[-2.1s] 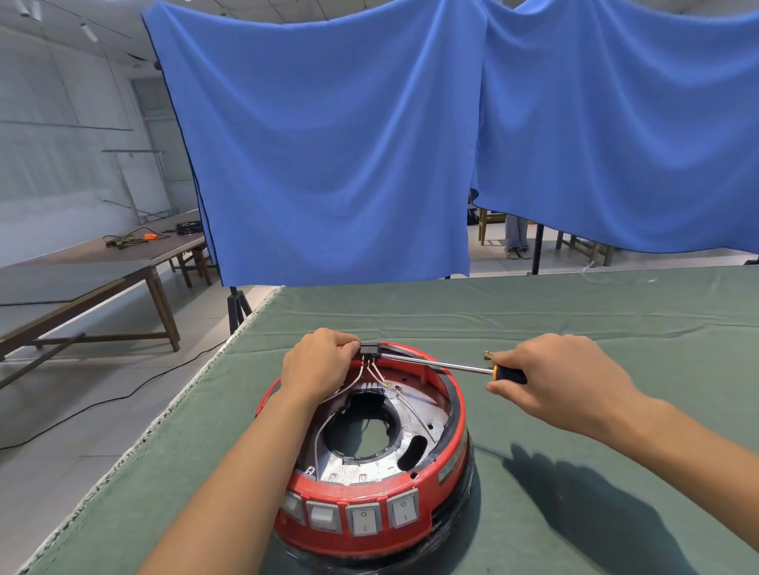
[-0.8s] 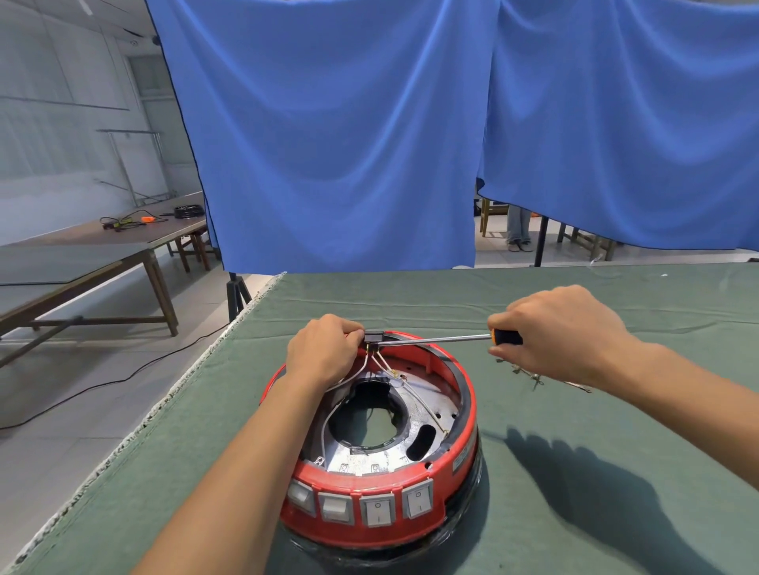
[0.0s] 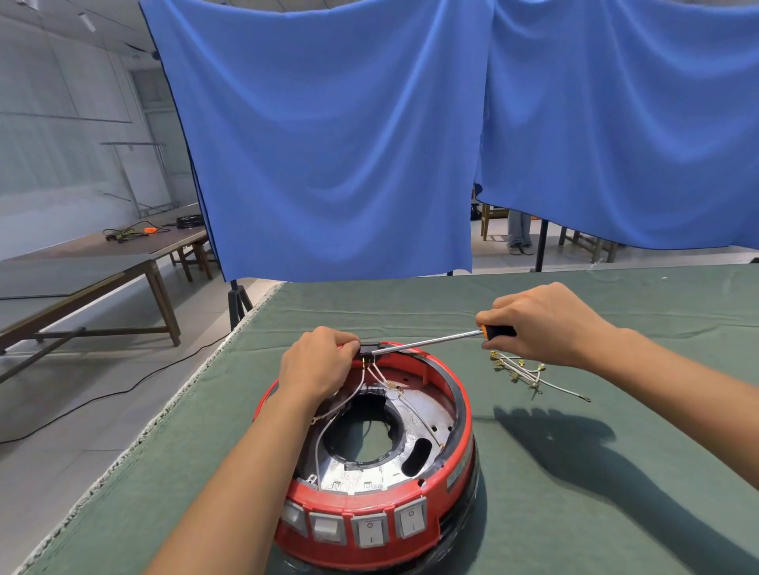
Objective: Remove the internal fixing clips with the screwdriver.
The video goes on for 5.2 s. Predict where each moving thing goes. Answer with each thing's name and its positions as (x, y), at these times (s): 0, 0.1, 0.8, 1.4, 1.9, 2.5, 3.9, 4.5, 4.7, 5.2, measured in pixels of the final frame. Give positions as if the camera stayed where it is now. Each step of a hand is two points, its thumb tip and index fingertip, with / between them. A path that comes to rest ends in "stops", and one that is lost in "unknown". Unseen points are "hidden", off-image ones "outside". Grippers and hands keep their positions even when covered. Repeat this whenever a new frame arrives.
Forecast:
screwdriver with black and orange handle: (472, 334) (477, 339) (480, 365) (476, 345) (468, 324) (461, 313) (451, 377) (508, 332) (523, 324) (462, 323)
short white wire with ring terminal: (349, 397) (349, 397) (349, 397) (349, 397) (349, 397) (349, 397) (373, 400) (485, 334) (496, 337) (423, 336)
left hand: (353, 335)/(361, 336) (353, 337)/(362, 339) (349, 336)/(355, 337) (348, 337)/(353, 335) (349, 337)/(353, 336) (349, 338)/(354, 337) (352, 398)/(347, 403) (463, 341)/(455, 356) (477, 346)/(467, 357) (361, 343)/(363, 336)
right hand: (475, 337)/(483, 328) (480, 344)/(489, 335) (477, 364)/(501, 366) (477, 346)/(492, 339) (462, 328)/(488, 319) (461, 317)/(495, 308) (428, 394)/(461, 400) (466, 341)/(467, 358) (476, 337)/(479, 352) (435, 339)/(438, 339)

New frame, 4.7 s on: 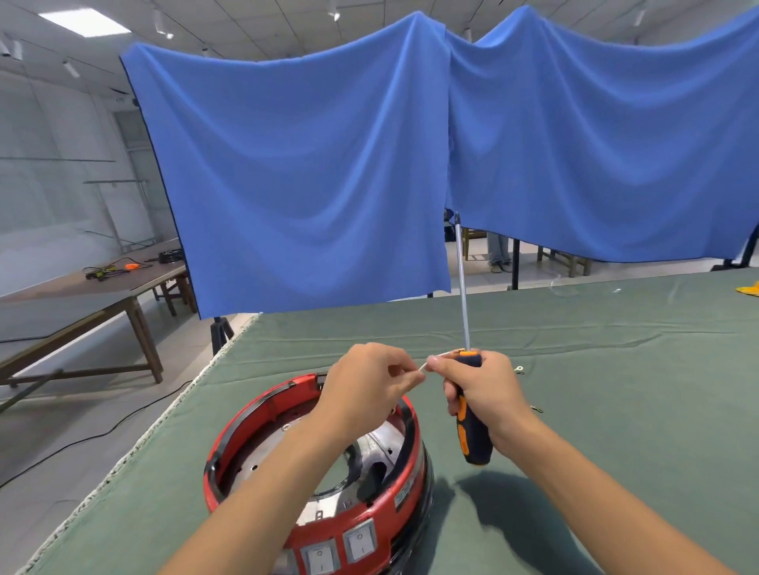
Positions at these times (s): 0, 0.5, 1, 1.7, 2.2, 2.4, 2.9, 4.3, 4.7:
screwdriver with black and orange handle: (467, 344) (425, 345) (425, 340) (398, 385) (413, 398) (413, 398) (414, 404) (399, 422) (400, 434)
round red and black appliance housing: (318, 477) (326, 468) (330, 470) (387, 443) (393, 429) (388, 428) (381, 421) (376, 417) (371, 412)
short white wire with ring terminal: (436, 358) (388, 360) (391, 363) hidden hidden hidden hidden hidden hidden
left hand: (426, 366)/(419, 377) (326, 370)/(329, 363) (332, 370)/(332, 372) (307, 393)/(293, 412) (306, 381)/(317, 393) (304, 383)/(323, 380) (299, 392)/(314, 385) (293, 391)/(306, 381) (289, 395)/(295, 384)
right hand: (427, 358)/(429, 372) (401, 361)/(402, 362) (402, 343)/(420, 357) (380, 387)/(410, 394) (424, 399)/(453, 414) (424, 400)/(437, 408) (424, 403)/(440, 403) (394, 414)/(439, 424) (394, 425)/(441, 435)

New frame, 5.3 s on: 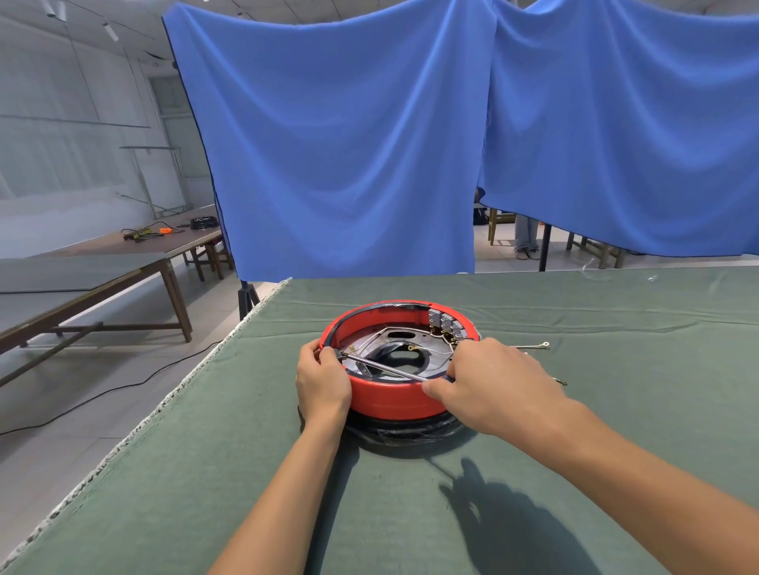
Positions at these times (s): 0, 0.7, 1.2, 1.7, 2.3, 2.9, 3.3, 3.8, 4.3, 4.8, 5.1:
screwdriver with black and orange handle: (425, 381) (437, 331) (436, 321) (436, 324) (455, 337) (449, 304) (452, 302) (450, 301) (461, 311) (467, 357) (456, 365)
round red and black appliance housing: (400, 372) (404, 370) (403, 373) (404, 373) (418, 402) (417, 403) (416, 400) (417, 398) (415, 376) stops
short white wire with ring terminal: (369, 341) hidden hidden hidden (393, 324) (360, 295) hidden hidden hidden hidden hidden
left hand: (320, 349)/(324, 341) (339, 337)/(337, 315) (355, 338)/(376, 338) (352, 335)/(362, 337) (369, 336)/(376, 339) (343, 311)/(350, 316) (348, 325)/(353, 327) (349, 352)/(350, 334) (340, 340)/(345, 324) (335, 341)/(338, 324) (333, 341)/(337, 324)
right hand: (420, 371)/(465, 383) (428, 330)/(470, 357) (434, 321)/(452, 353) (447, 348)/(443, 337) (446, 364)/(481, 362) (466, 312)/(465, 304) (460, 307)/(464, 303) (446, 308)/(465, 308) (460, 317)/(501, 348) (461, 360)/(507, 363) (456, 357)/(503, 366)

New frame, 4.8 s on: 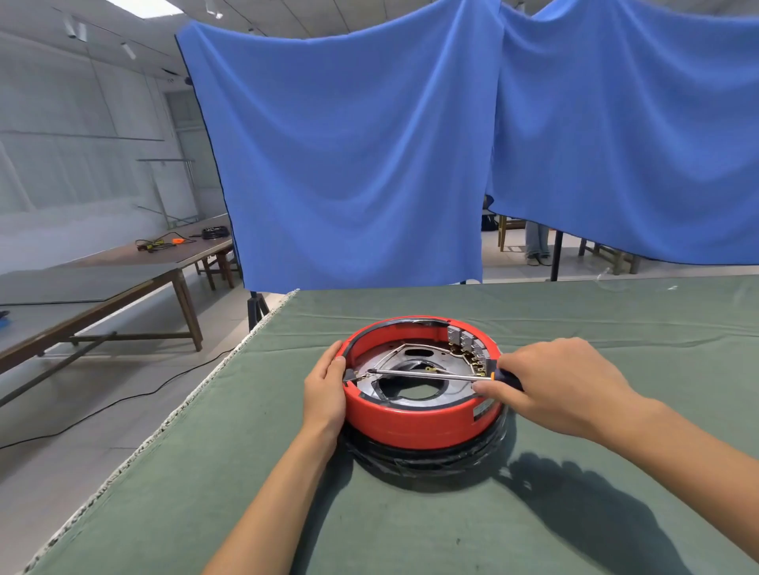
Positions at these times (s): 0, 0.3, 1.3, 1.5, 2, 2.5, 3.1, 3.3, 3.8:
screwdriver with black and orange handle: (477, 378) (465, 386) (462, 387) (462, 395) (450, 399) (464, 401) (458, 400) (456, 402) (443, 413)
right hand: (470, 381)/(519, 385) (465, 379)/(515, 388) (462, 373)/(516, 387) (464, 380)/(517, 399) (447, 383)/(494, 399) (459, 390)/(521, 406) (457, 387)/(510, 408) (457, 387)/(505, 407) (468, 415)/(475, 421)

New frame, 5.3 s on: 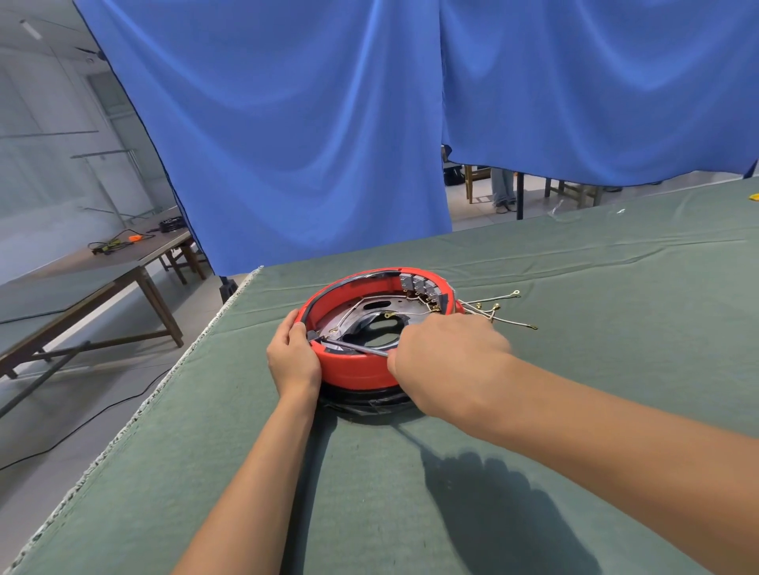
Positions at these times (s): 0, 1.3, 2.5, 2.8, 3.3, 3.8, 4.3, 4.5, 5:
screwdriver with black and orange handle: (391, 354) (435, 278) (443, 283) (444, 283) (444, 280) (421, 269) (528, 211) (522, 236) (503, 286)
round red and black appliance housing: (378, 340) (395, 369) (392, 370) stops
bunch of long bent white wires: (372, 298) (372, 298) (396, 306) (391, 309) (354, 305) (373, 258) (484, 258) (482, 275) (464, 289)
left hand: (297, 326)/(299, 310) (330, 300)/(339, 290) (440, 345)/(429, 359) (423, 324)/(406, 342) (354, 296)/(337, 304) (394, 259)/(392, 285) (399, 288)/(409, 298) (411, 318)/(425, 315) (395, 317)/(410, 318)
right hand: (425, 365)/(409, 356) (436, 290)/(453, 281) (446, 290)/(461, 284) (446, 289)/(460, 283) (442, 288)/(457, 287) (402, 274)/(414, 292) (502, 218)/(510, 232) (501, 247)/(512, 258) (494, 301)/(496, 305)

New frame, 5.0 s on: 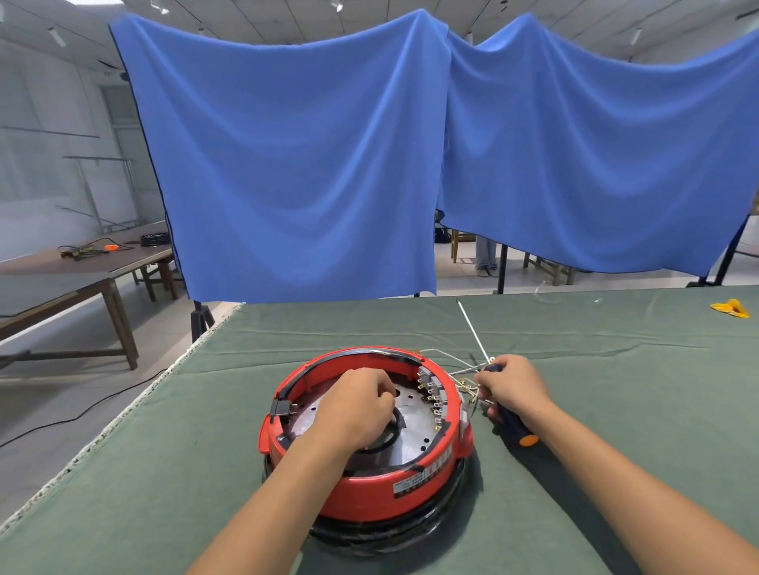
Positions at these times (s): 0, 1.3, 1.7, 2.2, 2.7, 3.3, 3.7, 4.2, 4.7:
screwdriver with black and orange handle: (490, 365) (390, 348) (370, 359) stops
round red and black appliance housing: (366, 446) (369, 506) (370, 506) (363, 499) (366, 501) (365, 502) (366, 502) (360, 502) (357, 502)
bunch of long bent white wires: (453, 365) hidden (485, 388) stops
left hand: (381, 387)/(395, 389) (347, 402)/(356, 354) (326, 409)/(317, 399) (330, 389)/(336, 380) (333, 379)/(334, 375) (353, 396)/(339, 382) (311, 424)/(305, 404) (347, 395)/(340, 386) (356, 398)/(335, 391)
right hand: (480, 379)/(482, 384) (369, 365)/(396, 364) (361, 364)/(381, 364) (352, 367)/(382, 370) (353, 367)/(388, 373) (353, 366)/(385, 372) (353, 366)/(383, 370) (354, 367)/(385, 368) (355, 368)/(387, 376)

